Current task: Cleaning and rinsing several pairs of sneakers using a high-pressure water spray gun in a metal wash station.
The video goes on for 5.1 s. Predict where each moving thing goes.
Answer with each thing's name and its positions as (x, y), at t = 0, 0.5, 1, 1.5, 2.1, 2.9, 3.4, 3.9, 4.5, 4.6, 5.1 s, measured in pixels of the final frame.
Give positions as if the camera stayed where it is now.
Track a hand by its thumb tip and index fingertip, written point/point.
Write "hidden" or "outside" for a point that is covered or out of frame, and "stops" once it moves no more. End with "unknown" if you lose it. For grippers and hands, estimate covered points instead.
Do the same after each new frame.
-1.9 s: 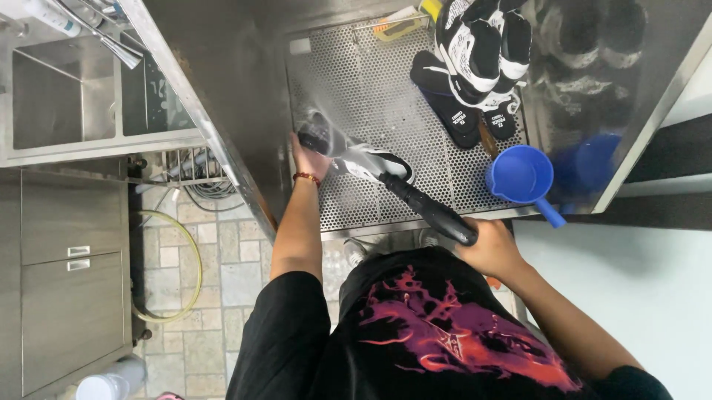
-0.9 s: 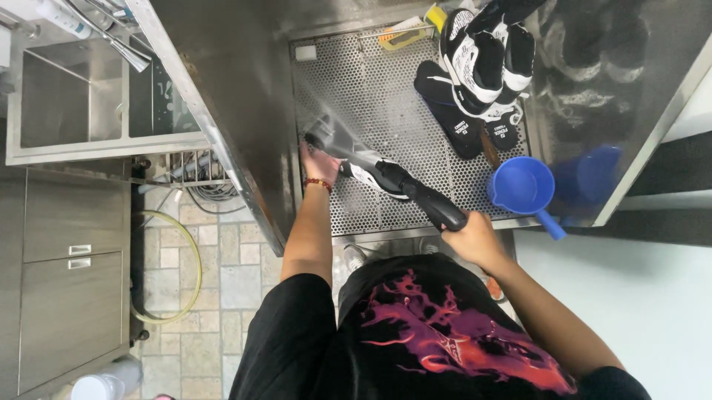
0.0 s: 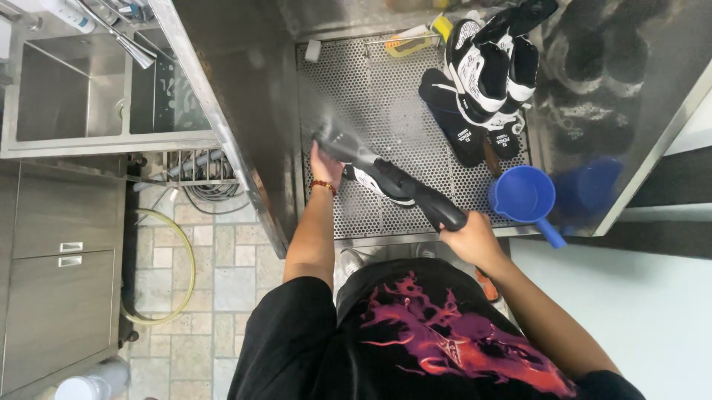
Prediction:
black high-pressure spray gun: (426, 199) (453, 186) (449, 216) (431, 195) (428, 187) (425, 190) (427, 192) (467, 218) (495, 197) (498, 201) (446, 227)
black and white sneaker: (364, 174) (367, 172) (365, 171) (368, 172) (370, 170) (365, 169) (362, 172) (363, 166) (360, 167) (358, 165) (354, 158)
left hand: (312, 141)/(330, 135) (329, 135)/(332, 130) (319, 128)/(329, 126) (336, 136)/(337, 124) (351, 148)/(349, 132) (317, 128)/(335, 124) (296, 135)/(327, 126) (316, 125)/(329, 123) (304, 129)/(302, 132) (309, 138)/(293, 140) (341, 161)/(331, 151)
right hand: (441, 227)/(449, 224) (460, 220)/(468, 217) (471, 247)/(473, 234) (458, 220)/(461, 208) (451, 219)/(452, 204) (456, 218)/(456, 206) (460, 215)/(462, 207) (506, 245)/(509, 222) (519, 242)/(523, 217) (513, 241)/(520, 219) (468, 258)/(469, 241)

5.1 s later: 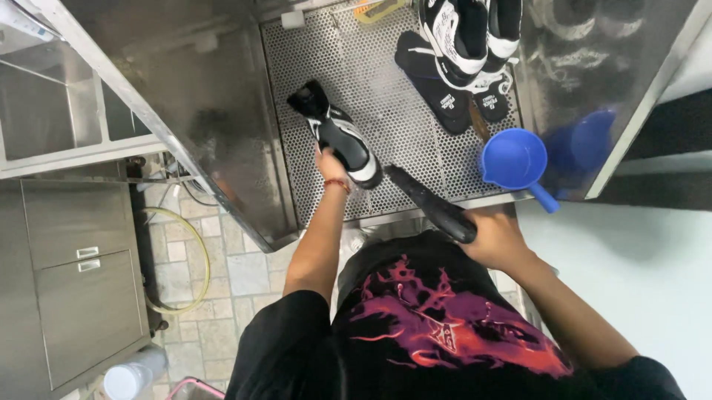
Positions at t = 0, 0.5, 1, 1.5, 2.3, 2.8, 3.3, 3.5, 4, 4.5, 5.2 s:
black high-pressure spray gun: (435, 207) (390, 187) (378, 180) (380, 179) (382, 172) (382, 168) (378, 159) (386, 169) (388, 164) (395, 175) (392, 174)
black and white sneaker: (343, 140) (309, 125) (304, 122) (311, 117) (317, 116) (322, 117) (323, 117) (321, 117) (321, 117) (318, 117) (314, 118)
left hand: (330, 145)/(318, 135) (315, 122)/(296, 106) (322, 132)/(289, 111) (332, 128)/(297, 107) (337, 134)/(305, 107) (343, 136)/(312, 106) (342, 136)/(312, 107) (341, 136)/(310, 107) (342, 135)/(310, 107) (339, 134)/(307, 107) (335, 134)/(299, 109)
right hand: (460, 237)/(460, 218) (419, 213)/(417, 202) (408, 200)/(407, 188) (410, 201)/(409, 190) (409, 196)/(409, 183) (406, 188)/(405, 176) (404, 182)/(403, 170) (408, 188)/(408, 177) (413, 185)/(412, 173) (421, 196)/(416, 186) (419, 193)/(413, 186)

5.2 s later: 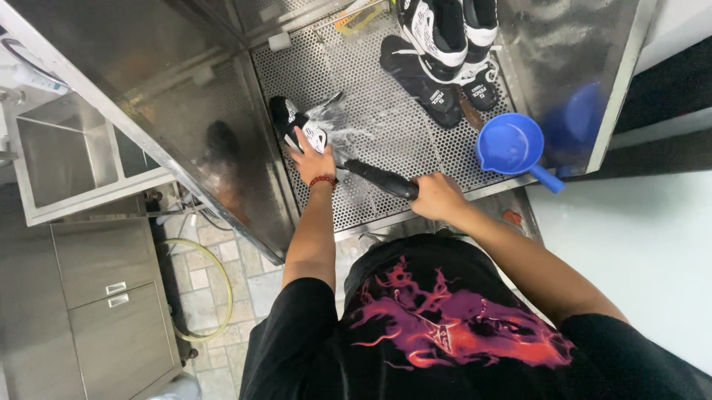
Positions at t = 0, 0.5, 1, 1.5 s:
black high-pressure spray gun: (388, 181) (372, 177) (368, 164) (371, 161)
left hand: (330, 148)/(293, 127) (326, 143)/(287, 133) (309, 146)/(283, 140) (315, 147)/(287, 141)
right hand: (417, 197)/(411, 190) (399, 191)/(396, 185) (391, 182)/(387, 173) (384, 180)/(381, 177)

